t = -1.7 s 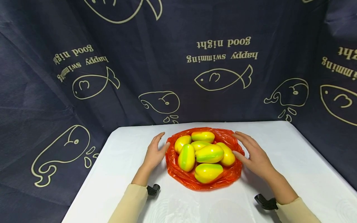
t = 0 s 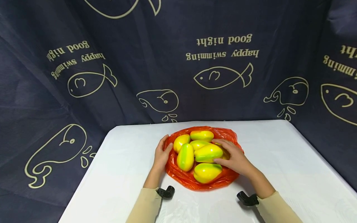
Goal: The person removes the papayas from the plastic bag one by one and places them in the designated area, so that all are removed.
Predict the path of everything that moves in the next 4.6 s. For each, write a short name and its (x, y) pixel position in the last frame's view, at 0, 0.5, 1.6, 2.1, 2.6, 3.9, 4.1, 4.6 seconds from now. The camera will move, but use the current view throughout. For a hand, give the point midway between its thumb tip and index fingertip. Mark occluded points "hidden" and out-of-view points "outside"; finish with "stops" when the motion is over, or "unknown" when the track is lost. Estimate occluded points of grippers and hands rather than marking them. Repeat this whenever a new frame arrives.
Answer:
yellow-green papaya: (209, 153) (209, 153) (212, 150) (219, 143) (229, 137) (247, 133) (248, 134) (254, 135)
right hand: (213, 151) (212, 153) (216, 150) (224, 143) (234, 136) (252, 133) (254, 133) (261, 135)

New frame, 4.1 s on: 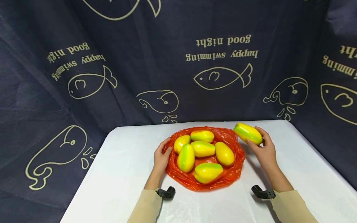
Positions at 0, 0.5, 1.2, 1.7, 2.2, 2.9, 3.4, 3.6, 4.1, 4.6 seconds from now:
yellow-green papaya: (248, 134) (254, 135) (255, 139) (255, 140) (254, 139) stops
right hand: (254, 133) (261, 135) (261, 140) (260, 141) (260, 141) (260, 141) (259, 141) (261, 140) (259, 133) (242, 133)

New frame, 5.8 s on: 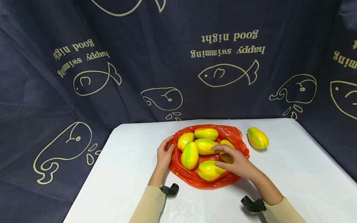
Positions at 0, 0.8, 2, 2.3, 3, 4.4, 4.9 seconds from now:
yellow-green papaya: (212, 170) (212, 171) (211, 165) (213, 159) (226, 144) (262, 137) (271, 136)
right hand: (215, 158) (210, 168) (210, 162) (213, 156) (228, 141) (267, 133) (278, 132)

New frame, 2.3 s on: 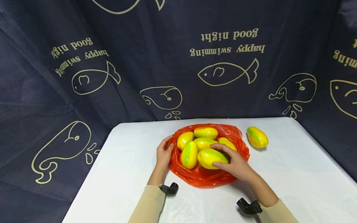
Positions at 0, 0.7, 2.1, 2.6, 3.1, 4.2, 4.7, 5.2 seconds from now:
yellow-green papaya: (213, 159) (225, 144) (261, 136) (270, 135) (276, 135) (279, 139) (276, 138) (275, 138)
right hand: (213, 156) (227, 141) (267, 132) (277, 131) (283, 131) (285, 134) (282, 134) (282, 135)

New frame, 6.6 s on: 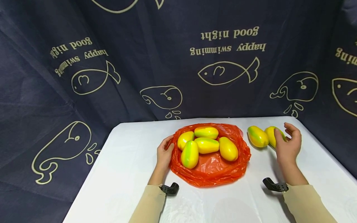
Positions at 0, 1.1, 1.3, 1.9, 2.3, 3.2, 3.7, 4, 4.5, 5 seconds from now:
right hand: (284, 126) (244, 129) (240, 131) (220, 139) (212, 142) (196, 147) (193, 148) (194, 149) (196, 152) (197, 156)

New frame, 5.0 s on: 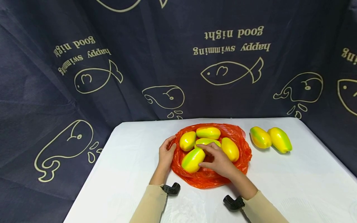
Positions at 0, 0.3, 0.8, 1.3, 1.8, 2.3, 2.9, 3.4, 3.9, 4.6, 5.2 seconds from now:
yellow-green papaya: (193, 160) (193, 160) (193, 162) (192, 162) (194, 160) (198, 155) (204, 149) (212, 145) (223, 139) (238, 135) (253, 130)
right hand: (198, 156) (198, 158) (200, 158) (202, 160) (204, 159) (207, 154) (214, 149) (222, 146) (235, 143) (248, 138) (263, 135)

